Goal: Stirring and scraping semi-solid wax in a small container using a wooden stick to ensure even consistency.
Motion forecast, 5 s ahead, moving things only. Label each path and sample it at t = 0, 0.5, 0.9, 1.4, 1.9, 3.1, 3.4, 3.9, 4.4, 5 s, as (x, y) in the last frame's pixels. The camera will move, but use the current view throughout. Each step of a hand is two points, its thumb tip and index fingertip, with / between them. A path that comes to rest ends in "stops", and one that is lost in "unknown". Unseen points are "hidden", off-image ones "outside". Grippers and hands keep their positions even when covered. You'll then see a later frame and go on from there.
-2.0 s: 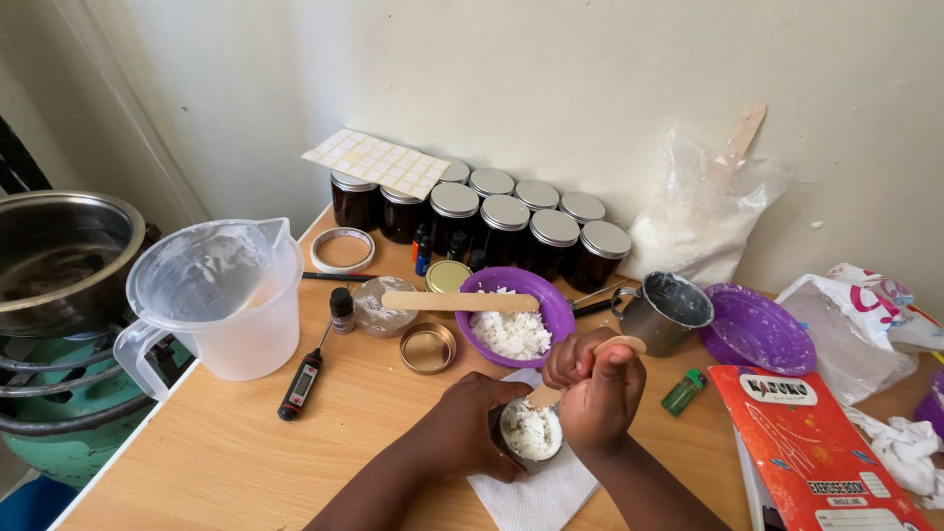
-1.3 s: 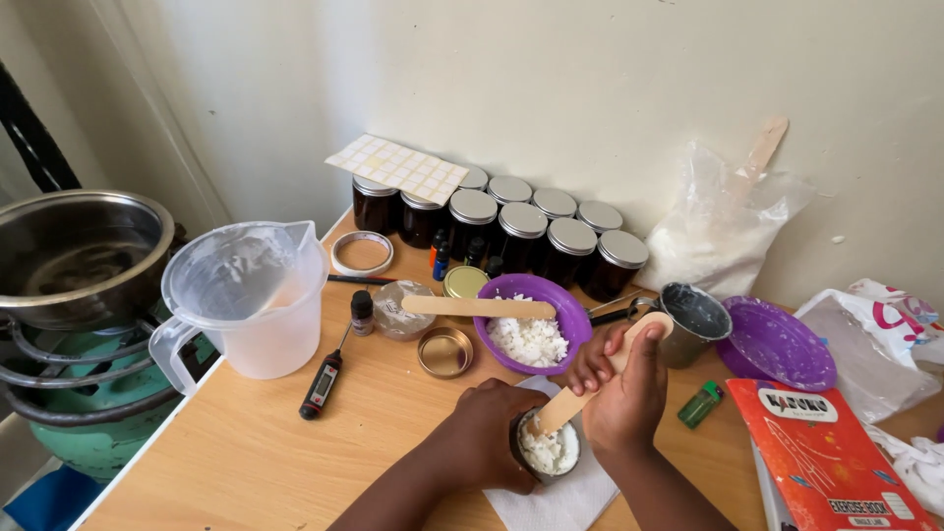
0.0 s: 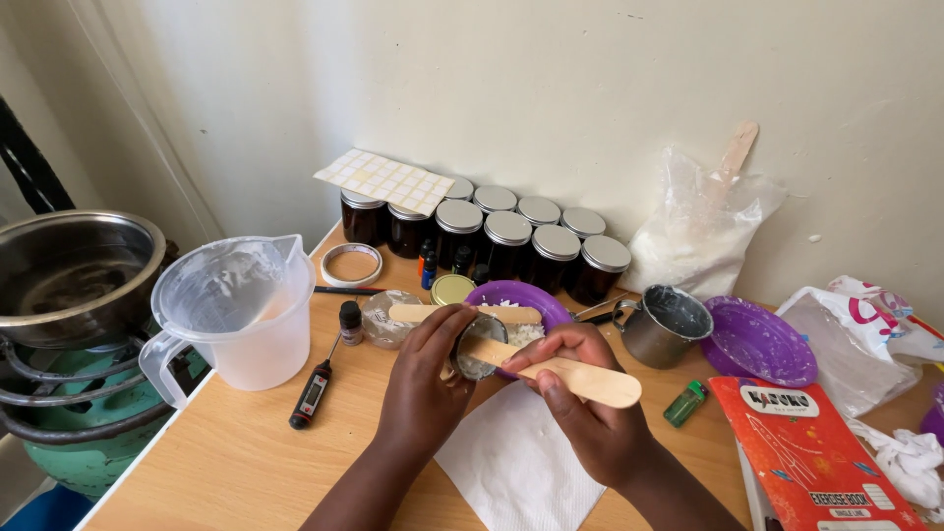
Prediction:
small metal wax container: (481, 347) (515, 302) (525, 309) (524, 303) (524, 318) stops
wooden stirring stick: (552, 370) (581, 335) (599, 321) (622, 309) (601, 326) (591, 328) (595, 328) (594, 326) (607, 324) (601, 335)
left hand: (469, 370)/(475, 308) (492, 328)/(516, 267) (499, 329)/(533, 275) (505, 308)/(531, 273) (515, 323)/(542, 293) (515, 319)/(543, 290) (507, 323)/(540, 290) (512, 323)/(542, 291) (504, 314)/(532, 286) (511, 322)/(540, 292)
right hand: (548, 375)/(538, 357) (564, 337)/(560, 334) (582, 325)/(581, 321) (625, 306)/(614, 309) (586, 324)/(587, 323) (576, 327)/(581, 327) (582, 326)/(587, 328) (580, 326)/(585, 318) (600, 321)/(607, 317) (592, 334)/(594, 328)

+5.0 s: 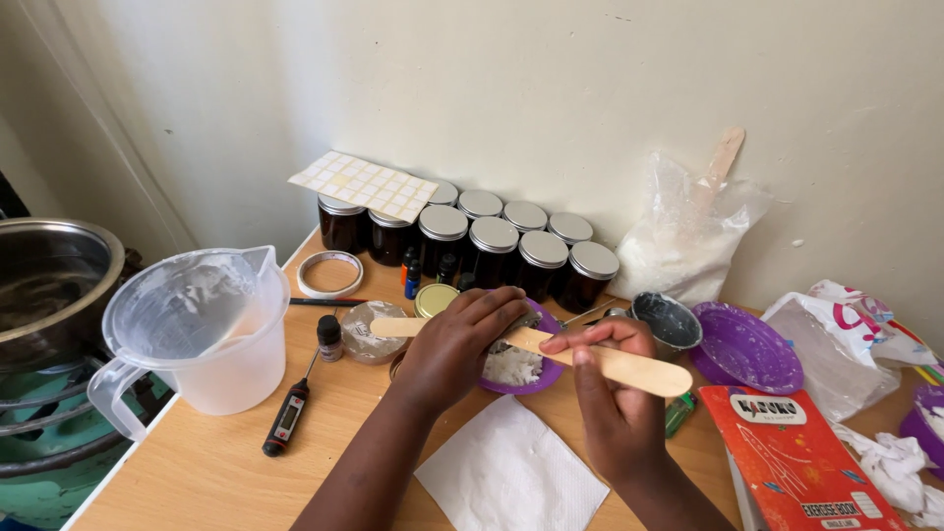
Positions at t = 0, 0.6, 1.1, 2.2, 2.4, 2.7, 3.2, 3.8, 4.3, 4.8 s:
small metal wax container: (509, 326) (507, 319) (494, 311) (497, 430) (503, 446) (501, 442) (473, 388) (472, 431) (462, 421) (464, 417)
wooden stirring stick: (596, 358) (579, 360) (569, 350) (609, 327) (600, 324) (565, 337) (555, 345) stops
left hand: (498, 335)/(528, 304) (488, 328)/(518, 298) (481, 325)/(506, 290) (518, 489)/(507, 389) (513, 513)/(506, 419) (511, 506)/(513, 398) (499, 439)/(470, 351) (473, 494)/(483, 404) (470, 480)/(475, 387) (471, 475)/(478, 376)
right hand: (583, 350)/(585, 344) (563, 357)/(568, 344) (558, 346)/(562, 343) (623, 309)/(608, 304) (616, 311)/(611, 302) (592, 327)/(586, 326) (593, 341)/(596, 344) (530, 454)/(525, 450) (504, 502)/(501, 503) (514, 497)/(509, 498)

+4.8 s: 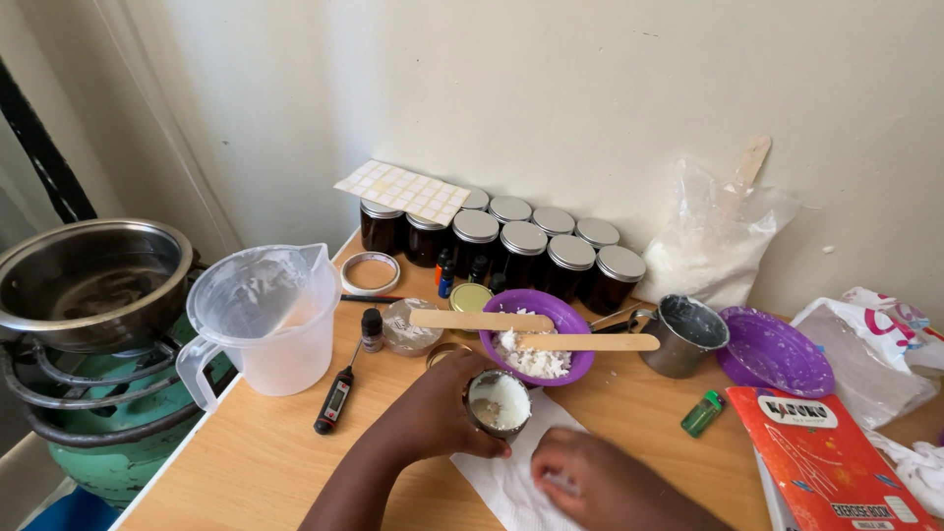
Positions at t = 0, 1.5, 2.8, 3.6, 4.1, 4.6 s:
small metal wax container: (497, 404) (539, 447) stops
wooden stirring stick: (584, 342) (586, 341) (609, 355) (588, 361) (592, 355) (602, 363)
wooden stirring stick: (481, 320) (485, 318) (476, 331) (491, 311) (486, 308) (499, 307)
left hand: (505, 458)/(510, 368) (479, 334)/(481, 307) (481, 345)/(467, 308) (466, 309)/(445, 309) (491, 277)/(516, 279) (510, 271)/(498, 312)
right hand: (543, 486)/(538, 487) (634, 334)/(627, 349) (627, 364)/(620, 362) (615, 362)/(596, 367) (622, 358)/(592, 352) (630, 362)/(588, 349)

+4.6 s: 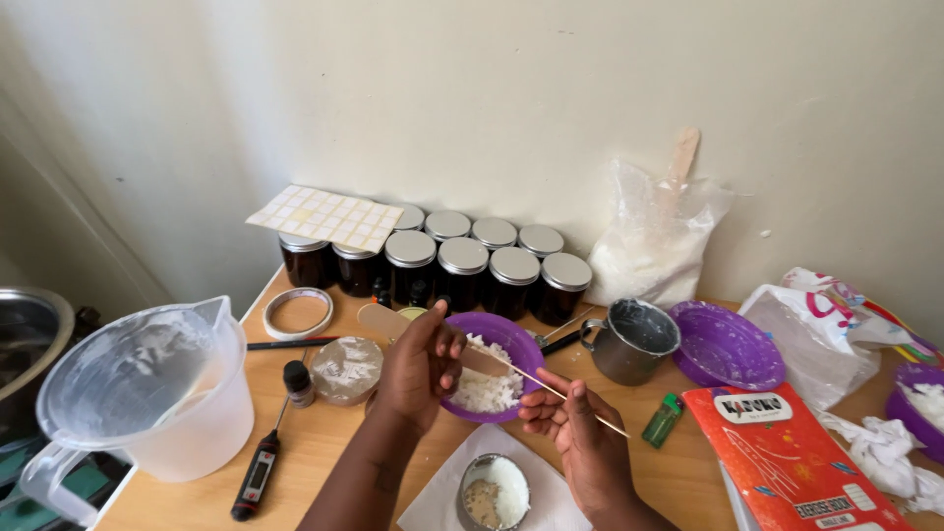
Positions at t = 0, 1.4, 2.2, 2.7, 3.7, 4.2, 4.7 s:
wooden stirring stick: (552, 389) (519, 409) (542, 404) (540, 405) (510, 432) (544, 405) (534, 411)
wooden stirring stick: (435, 342) (411, 351) (406, 346) (399, 350) (419, 359) (395, 342) (404, 335)
left hand: (444, 302)/(435, 348) (397, 305)/(406, 356) (411, 298)/(415, 336) (408, 317)/(405, 353) (367, 308)/(420, 345) (359, 298)/(384, 330) (351, 306)/(390, 327)
right hand: (581, 385)/(540, 370) (516, 451)/(504, 410) (552, 429)/(555, 400) (545, 419)/(540, 398) (520, 465)/(502, 438) (545, 426)/(535, 399) (538, 436)/(520, 406)

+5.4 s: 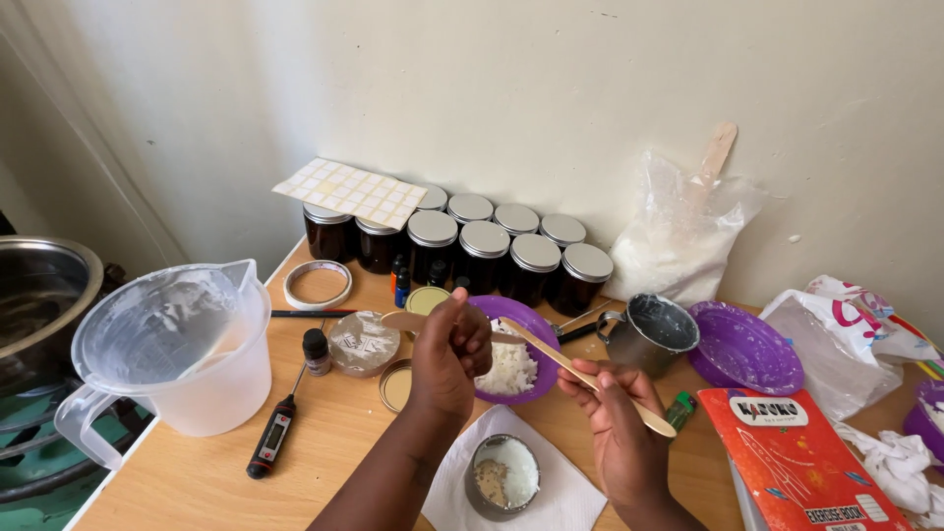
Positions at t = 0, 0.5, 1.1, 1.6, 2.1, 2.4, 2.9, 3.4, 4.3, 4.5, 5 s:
wooden stirring stick: (587, 378) (593, 376) (535, 405) (582, 371) (596, 402) (565, 403) (569, 393) (617, 368) (614, 369) (611, 371) (610, 382)
wooden stirring stick: (453, 329) (432, 327) (415, 326) (464, 338) (430, 314) (425, 326) (431, 328) (437, 314) (433, 333) (444, 335) (454, 337)
left hand: (461, 293)/(454, 340) (424, 282)/(429, 330) (396, 278)/(411, 323) (461, 294)/(461, 345) (438, 274)/(439, 320) (460, 312)/(431, 355) (460, 319)/(431, 360) (438, 275)/(453, 291) (344, 322)/(358, 333) (363, 322)/(385, 329) (440, 382)/(396, 376)
right hand: (607, 380)/(595, 379) (602, 383)/(610, 374) (542, 441)/(518, 417) (590, 380)/(592, 379) (605, 419)/(618, 409) (589, 433)/(567, 422) (581, 419)/(563, 406) (619, 376)/(624, 372) (669, 345)/(645, 351) (665, 345)/(640, 352) (650, 349)/(642, 354)

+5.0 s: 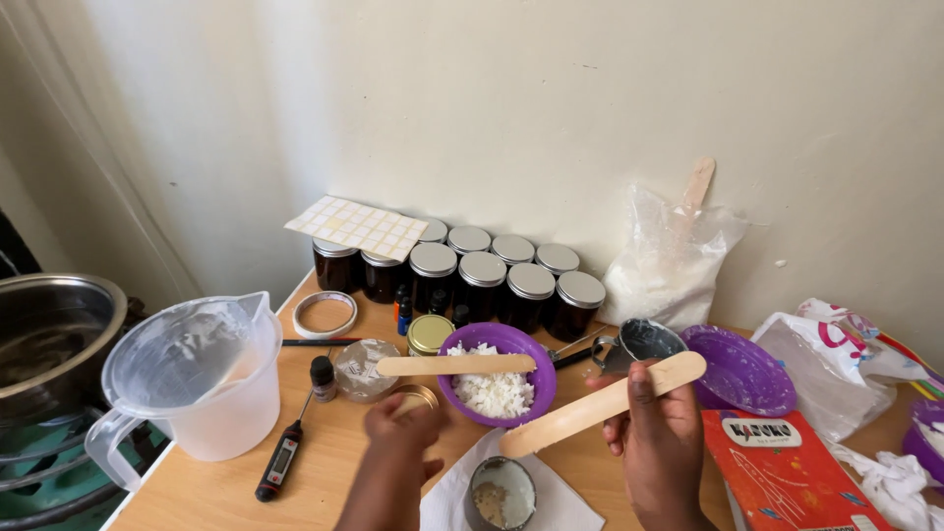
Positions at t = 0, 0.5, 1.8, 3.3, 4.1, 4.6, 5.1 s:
wooden stirring stick: (603, 404) (583, 450) (562, 462) (584, 493) (568, 448) (587, 460) (572, 429)
left hand: (442, 408)/(400, 402) (523, 530)/(500, 455) outside/(519, 462) (518, 529)/(525, 468) stops
right hand: (639, 371)/(633, 377) (604, 445)/(586, 429) (566, 470)/(558, 459) (578, 483)/(561, 472) (582, 433)/(567, 429) (595, 452)/(580, 448) (597, 410)/(584, 411)

